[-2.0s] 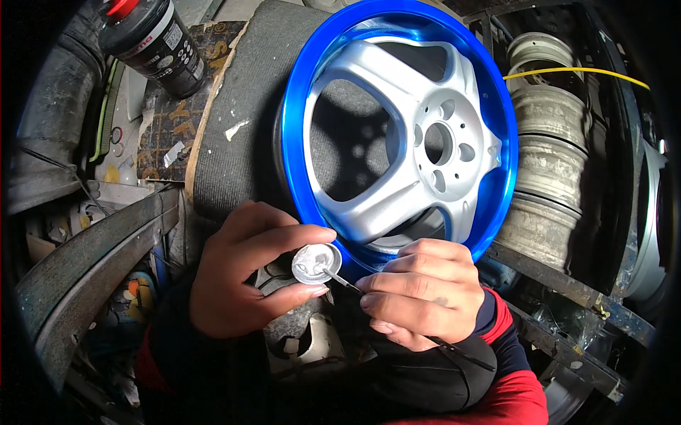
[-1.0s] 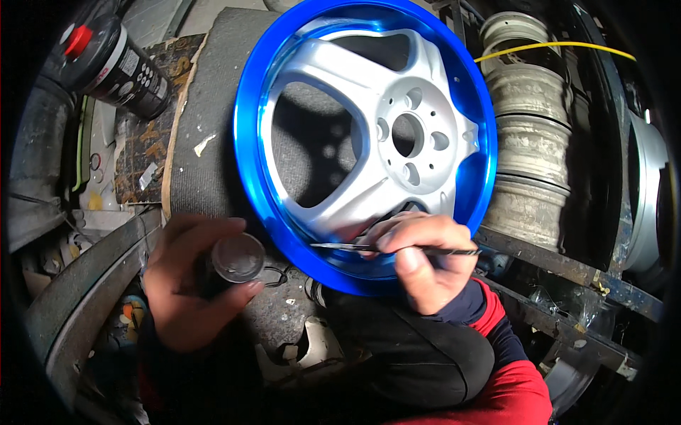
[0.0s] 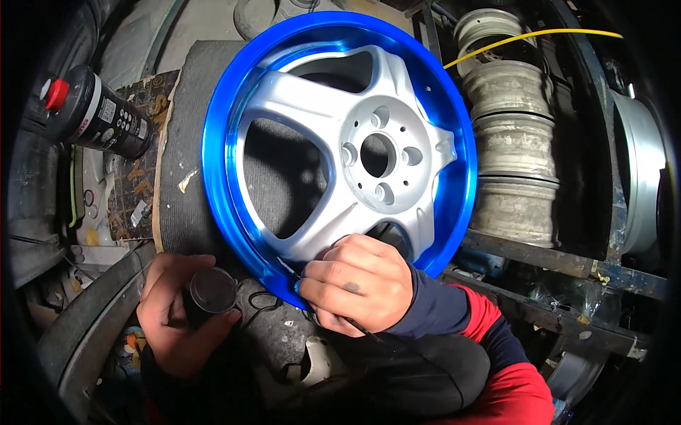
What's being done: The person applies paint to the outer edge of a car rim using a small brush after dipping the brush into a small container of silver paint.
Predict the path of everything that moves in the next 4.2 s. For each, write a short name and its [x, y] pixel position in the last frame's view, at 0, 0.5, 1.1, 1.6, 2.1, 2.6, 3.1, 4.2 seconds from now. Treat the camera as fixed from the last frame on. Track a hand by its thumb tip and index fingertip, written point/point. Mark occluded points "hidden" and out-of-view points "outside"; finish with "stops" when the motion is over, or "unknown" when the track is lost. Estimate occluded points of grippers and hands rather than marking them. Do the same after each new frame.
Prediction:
thin black paintbrush: [338, 310] [337, 312] [339, 313] [339, 312] [343, 315] [343, 313] [347, 314] [370, 299]
right hand: [321, 300]/[306, 285] [320, 294]/[305, 285] [324, 299]/[308, 286] [322, 304]/[310, 287] [326, 299]/[312, 287] [330, 292]/[314, 288] [332, 298]/[319, 289] [340, 289]/[330, 286]

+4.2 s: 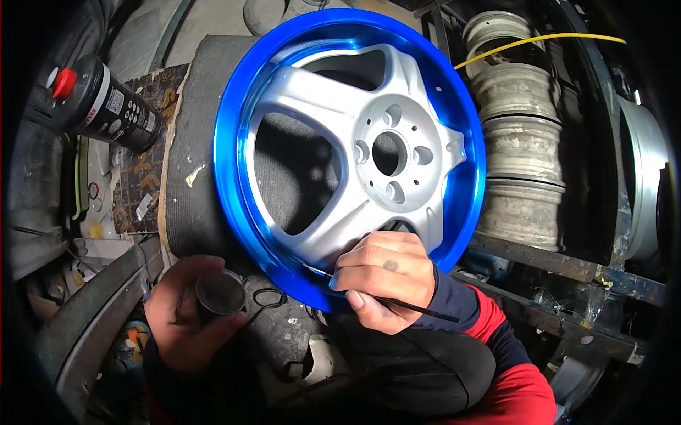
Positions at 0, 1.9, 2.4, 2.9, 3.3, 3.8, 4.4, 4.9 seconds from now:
small round cup of silver paint: [220, 292] [235, 254] [242, 265] [249, 271] [250, 269] [253, 268] [228, 269] [219, 271]
thin black paintbrush: [381, 296] hidden [328, 278] [339, 280] [363, 247] [366, 223] [351, 241] [318, 262]
left hand: [234, 321]/[210, 262] [252, 283]/[227, 219] [256, 281]/[234, 234] [254, 289]/[247, 241] [256, 287]/[249, 236] [254, 291]/[253, 236] [234, 296]/[224, 236] [231, 295]/[218, 239]
right hand: [351, 286]/[342, 283] [468, 169]/[434, 142] [305, 282]/[295, 270] [298, 286]/[287, 277] [329, 253]/[319, 246] [349, 225]/[335, 217] [323, 231]/[322, 221] [304, 249]/[294, 230]

